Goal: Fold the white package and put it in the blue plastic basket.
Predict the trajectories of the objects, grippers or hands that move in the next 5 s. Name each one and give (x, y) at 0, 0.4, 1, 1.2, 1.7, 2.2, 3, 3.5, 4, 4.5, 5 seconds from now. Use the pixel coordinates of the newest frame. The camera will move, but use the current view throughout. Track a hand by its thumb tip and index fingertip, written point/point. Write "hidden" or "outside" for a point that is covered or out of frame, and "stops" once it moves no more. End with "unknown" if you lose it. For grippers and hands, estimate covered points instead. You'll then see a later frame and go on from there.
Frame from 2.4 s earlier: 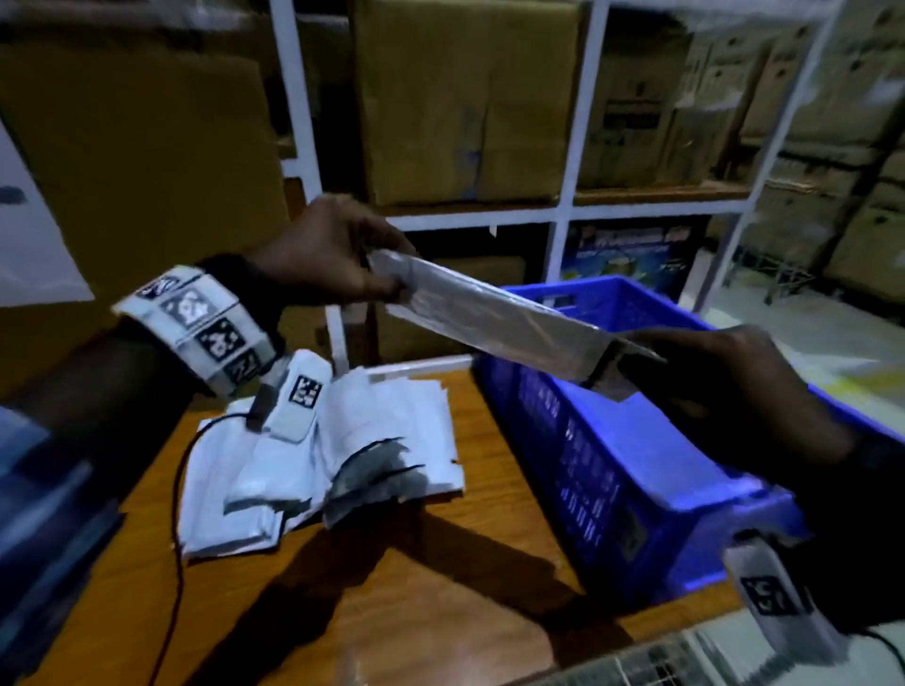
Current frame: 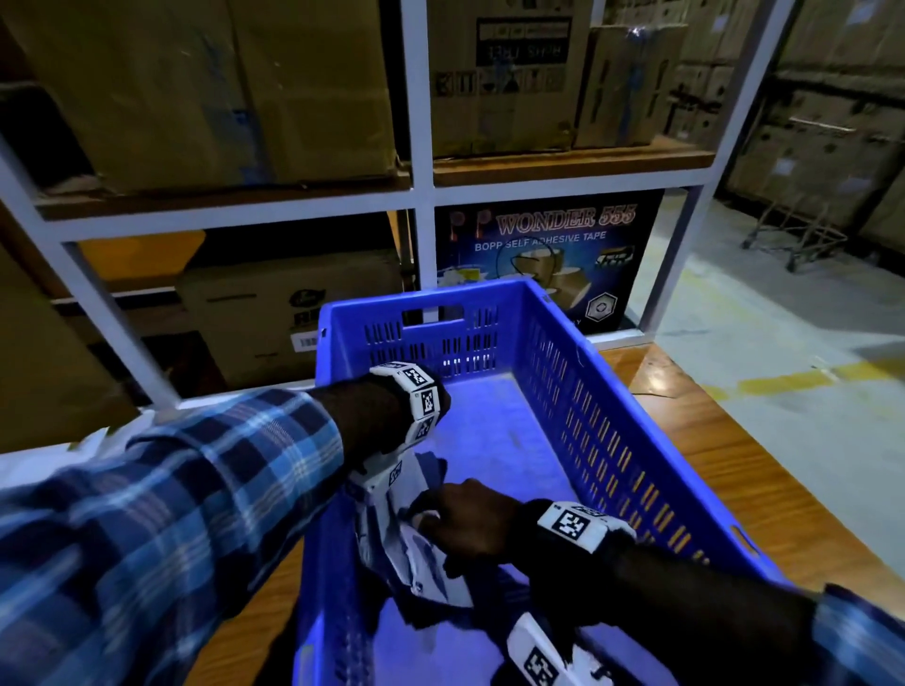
white package with black stripe: (111, 515) (111, 515) (111, 515) (111, 515) (111, 515) (95, 497) (54, 476) outside outside outside outside
right hand: (418, 520)/(412, 513) (430, 494)/(432, 478) (114, 337)/(222, 342) outside outside/(67, 515) (29, 584)/(79, 498) outside/(46, 456) outside outside outside outside

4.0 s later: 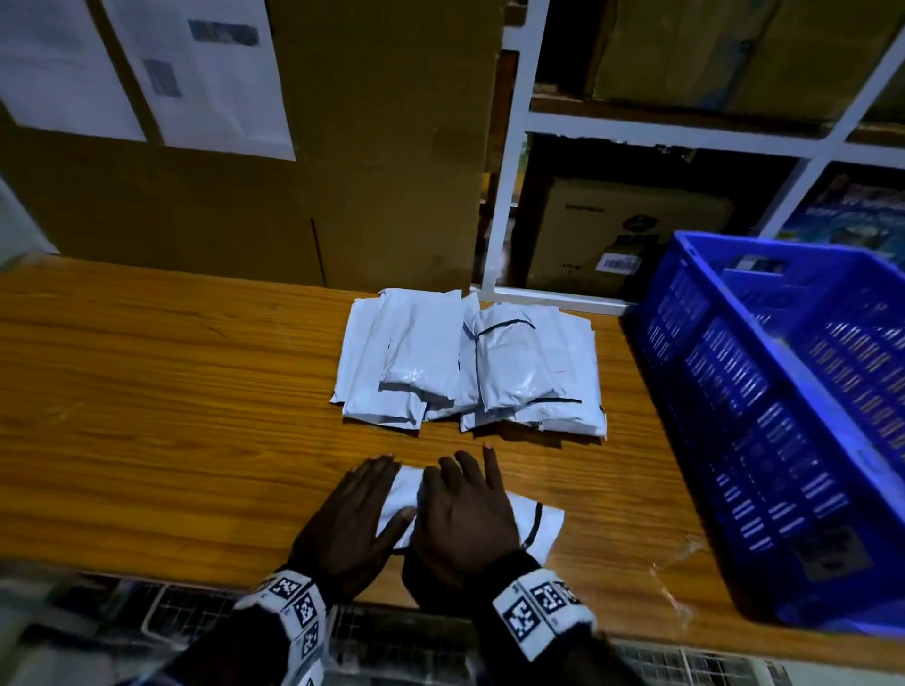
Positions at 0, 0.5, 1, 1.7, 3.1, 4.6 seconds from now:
white package with black stripe: (467, 515) (460, 520) (455, 520) (453, 521) (442, 521) (452, 523)
left hand: (408, 508)/(397, 465) (400, 495)/(391, 464) (396, 506)/(398, 461) (428, 526)/(432, 483) (488, 530)/(491, 487) (411, 504)/(412, 466)
right hand: (419, 521)/(440, 501) (416, 544)/(422, 502) (416, 512)/(420, 482) (452, 502)/(467, 475) (509, 505)/(513, 489) (435, 519)/(446, 478)

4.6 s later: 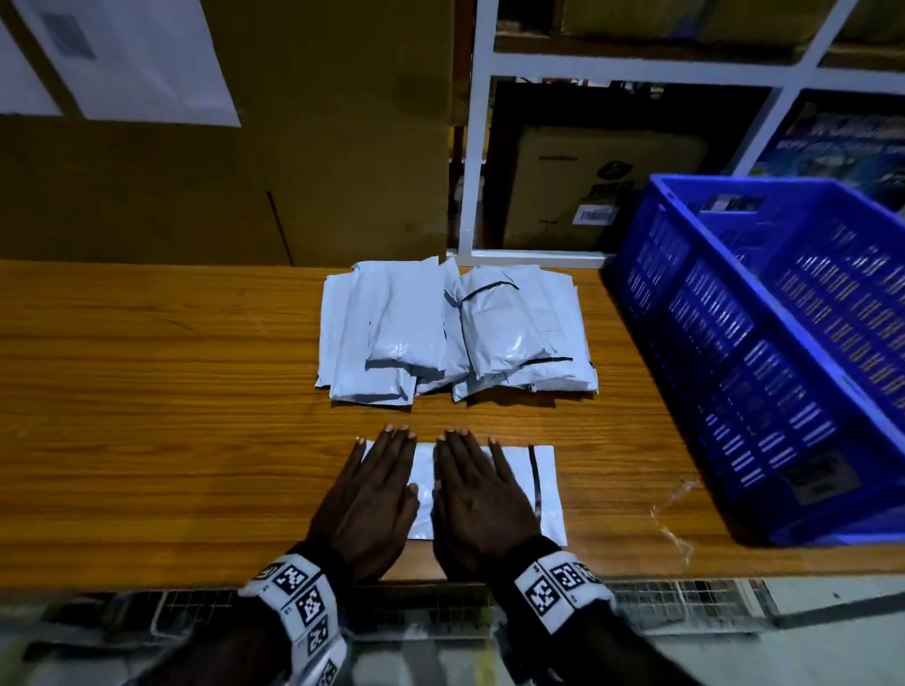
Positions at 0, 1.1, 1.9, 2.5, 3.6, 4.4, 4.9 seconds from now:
left hand: (414, 480)/(409, 441) (425, 501)/(422, 458) (461, 488)/(457, 463) (489, 493)/(484, 466) (420, 492)/(425, 451) (442, 491)/(445, 459) (386, 482)/(372, 431)
right hand: (439, 491)/(445, 449) (443, 497)/(447, 459) (477, 490)/(481, 461) (504, 492)/(514, 446) (433, 498)/(439, 455) (457, 483)/(458, 466) (506, 486)/(536, 444)

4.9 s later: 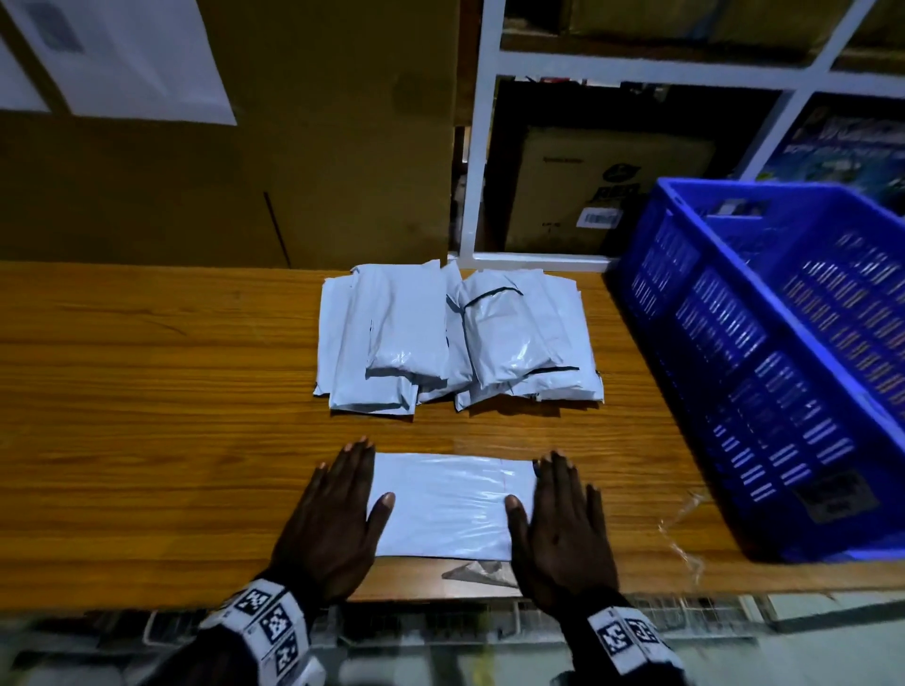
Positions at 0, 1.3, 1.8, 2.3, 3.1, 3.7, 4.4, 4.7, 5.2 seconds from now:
white package with black stripe: (455, 505) (448, 504) (447, 446) (464, 493) (468, 489) (466, 489) (463, 489) stops
left hand: (388, 497)/(372, 442) (418, 507)/(408, 440) (374, 469)/(395, 436) (396, 515)/(398, 465) (406, 493)/(403, 465) (431, 498)/(431, 457) (457, 497)/(456, 462) (459, 498)/(461, 458) (490, 492)/(484, 463)
right hand: (512, 501)/(541, 456) (506, 515)/(502, 453) (522, 464)/(521, 432) (453, 512)/(459, 478) (424, 495)/(425, 467) (451, 496)/(459, 460) (485, 482)/(494, 450) (484, 483)/(489, 451) (512, 468)/(514, 449)

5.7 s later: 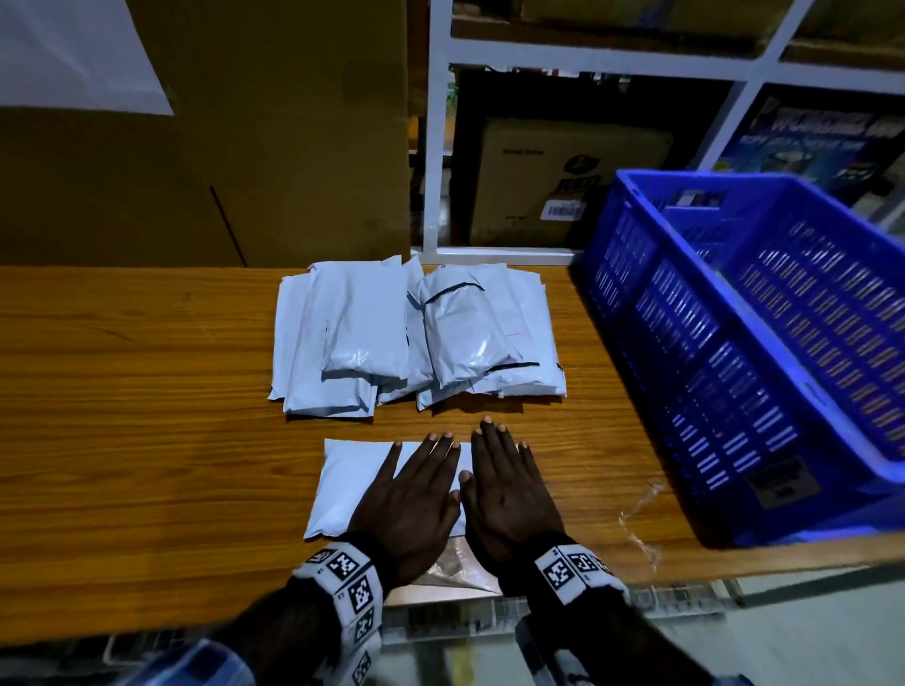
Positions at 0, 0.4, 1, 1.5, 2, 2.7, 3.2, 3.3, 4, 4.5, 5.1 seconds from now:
left hand: (453, 488)/(448, 462) (410, 490)/(406, 460) (408, 499)/(408, 454) (387, 487)/(386, 442) (380, 492)/(375, 442) (350, 495)/(352, 447) (402, 497)/(401, 473) (403, 508)/(405, 471) (360, 495)/(350, 447) (384, 514)/(383, 426) (330, 517)/(353, 490)
right hand: (467, 472)/(476, 433) (425, 487)/(435, 451) (423, 494)/(430, 450) (431, 490)/(447, 448) (444, 477)/(462, 437) (443, 497)/(468, 445) (425, 501)/(435, 470) (425, 502)/(435, 471) (490, 481)/(511, 444) (473, 518)/(464, 443) (478, 487)/(487, 485)

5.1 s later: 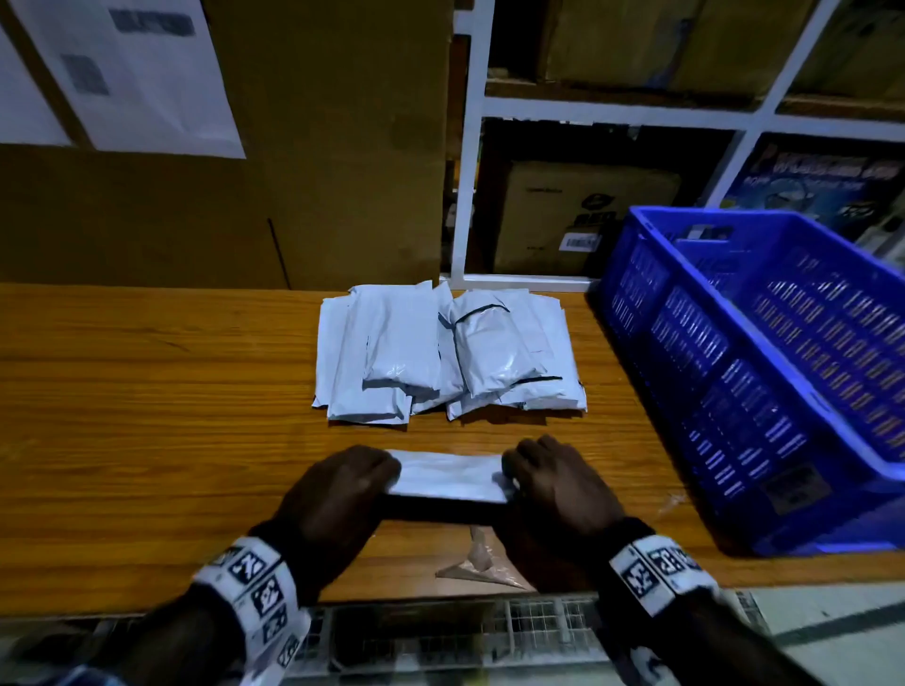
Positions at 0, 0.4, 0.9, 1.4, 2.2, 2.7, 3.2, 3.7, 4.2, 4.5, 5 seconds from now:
white package with black stripe: (450, 477) (464, 495) stops
left hand: (373, 510)/(394, 485) (412, 493)/(414, 452) (415, 499)/(414, 460) (454, 500)/(451, 466) (478, 502)/(473, 466) (496, 502)/(491, 469) (500, 503)/(492, 464) (447, 499)/(447, 465) (442, 496)/(435, 451) (400, 498)/(377, 443) (453, 507)/(441, 457)
right hand: (509, 486)/(516, 485) (447, 510)/(450, 476) (437, 505)/(435, 472) (479, 496)/(481, 466) (503, 485)/(500, 450) (519, 475)/(516, 445) (513, 484)/(517, 445) (468, 497)/(468, 462) (478, 496)/(485, 460) (525, 492)/(544, 446) (488, 505)/(499, 463)

